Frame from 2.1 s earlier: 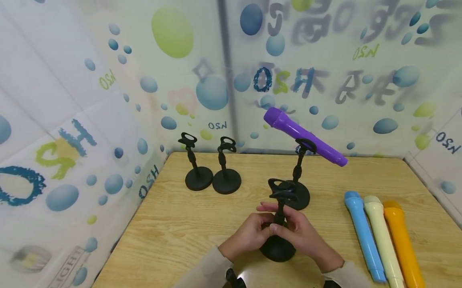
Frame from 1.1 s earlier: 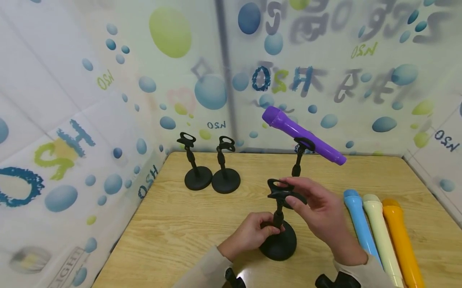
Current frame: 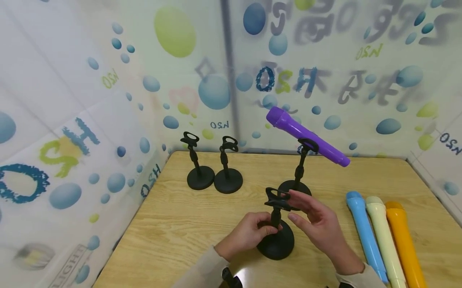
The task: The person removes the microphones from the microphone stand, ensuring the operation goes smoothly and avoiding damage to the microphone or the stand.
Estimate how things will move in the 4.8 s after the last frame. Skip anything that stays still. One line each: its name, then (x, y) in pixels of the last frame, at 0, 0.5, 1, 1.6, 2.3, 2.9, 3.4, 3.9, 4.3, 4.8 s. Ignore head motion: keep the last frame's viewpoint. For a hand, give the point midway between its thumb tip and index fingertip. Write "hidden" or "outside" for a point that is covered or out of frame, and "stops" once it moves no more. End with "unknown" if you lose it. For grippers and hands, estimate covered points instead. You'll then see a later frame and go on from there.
black microphone stand: (276, 222) (257, 214) (235, 208) (205, 197) (190, 190) stops
left hand: (276, 228) (258, 220) (235, 210) (206, 200) (191, 193) (187, 192) (182, 198) (196, 199) (219, 198) (247, 195)
right hand: (286, 203) (271, 201) (249, 201) (227, 206) (226, 209) (250, 201) (282, 196) (304, 196) (323, 198) (341, 205)

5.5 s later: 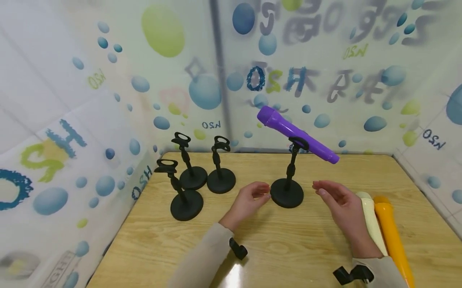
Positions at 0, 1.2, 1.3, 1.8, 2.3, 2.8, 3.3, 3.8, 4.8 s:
black microphone stand: (291, 172) (290, 173) (289, 175) (283, 183) (276, 191) (275, 203) (276, 207) stops
purple microphone: (297, 134) (296, 134) (295, 136) (287, 144) (279, 152) (277, 164) (278, 167) stops
left hand: (266, 191) (288, 182) (288, 182) (281, 191) (276, 201) (274, 213) (275, 215) stops
right hand: (315, 186) (308, 197) (309, 197) (319, 193) (328, 180) (316, 167) (288, 165) (273, 160) (259, 165)

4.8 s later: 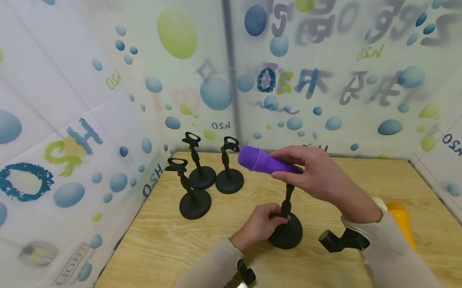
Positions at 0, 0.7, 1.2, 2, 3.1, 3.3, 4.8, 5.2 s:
purple microphone: (287, 170) (286, 169) (285, 169) (282, 168) (276, 165) (272, 164) (259, 159) (256, 159)
right hand: (268, 166) (267, 165) (265, 165) (262, 164) (255, 160) (252, 160) (237, 156) (233, 157)

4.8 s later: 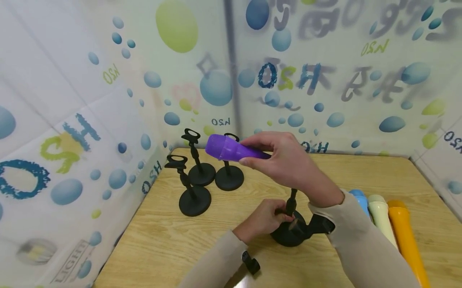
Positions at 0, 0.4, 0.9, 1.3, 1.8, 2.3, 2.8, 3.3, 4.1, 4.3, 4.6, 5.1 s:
purple microphone: (261, 158) (257, 157) (252, 157) (246, 157) (240, 154) (270, 153) (313, 156) (347, 164) (370, 190) (379, 197) (399, 211) (405, 224)
right hand: (238, 154) (234, 155) (228, 155) (219, 156) (213, 153) (244, 149) (285, 147) (311, 149) (333, 165) (339, 170) (350, 178) (378, 191)

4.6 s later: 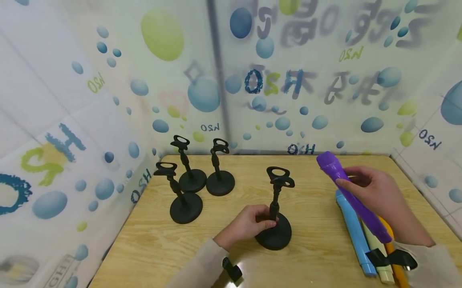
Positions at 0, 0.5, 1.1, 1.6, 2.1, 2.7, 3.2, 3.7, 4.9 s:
purple microphone: (352, 195) (373, 210) (396, 227) (409, 235) (408, 239) (411, 240) (423, 240) stops
right hand: (335, 177) (361, 188) (390, 202) (410, 216) (408, 221) (413, 214) (383, 198) (345, 196) (285, 197)

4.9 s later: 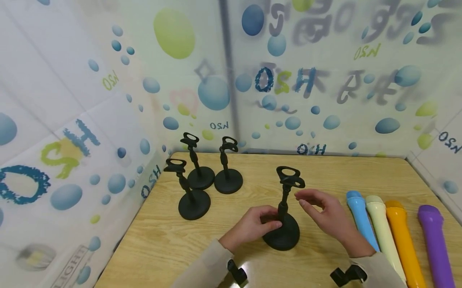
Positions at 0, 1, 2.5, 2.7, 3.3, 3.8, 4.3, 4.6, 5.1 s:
right hand: (294, 198) (275, 206) (279, 204) (280, 205) (279, 205) (272, 203) (275, 199) (281, 203) (278, 204)

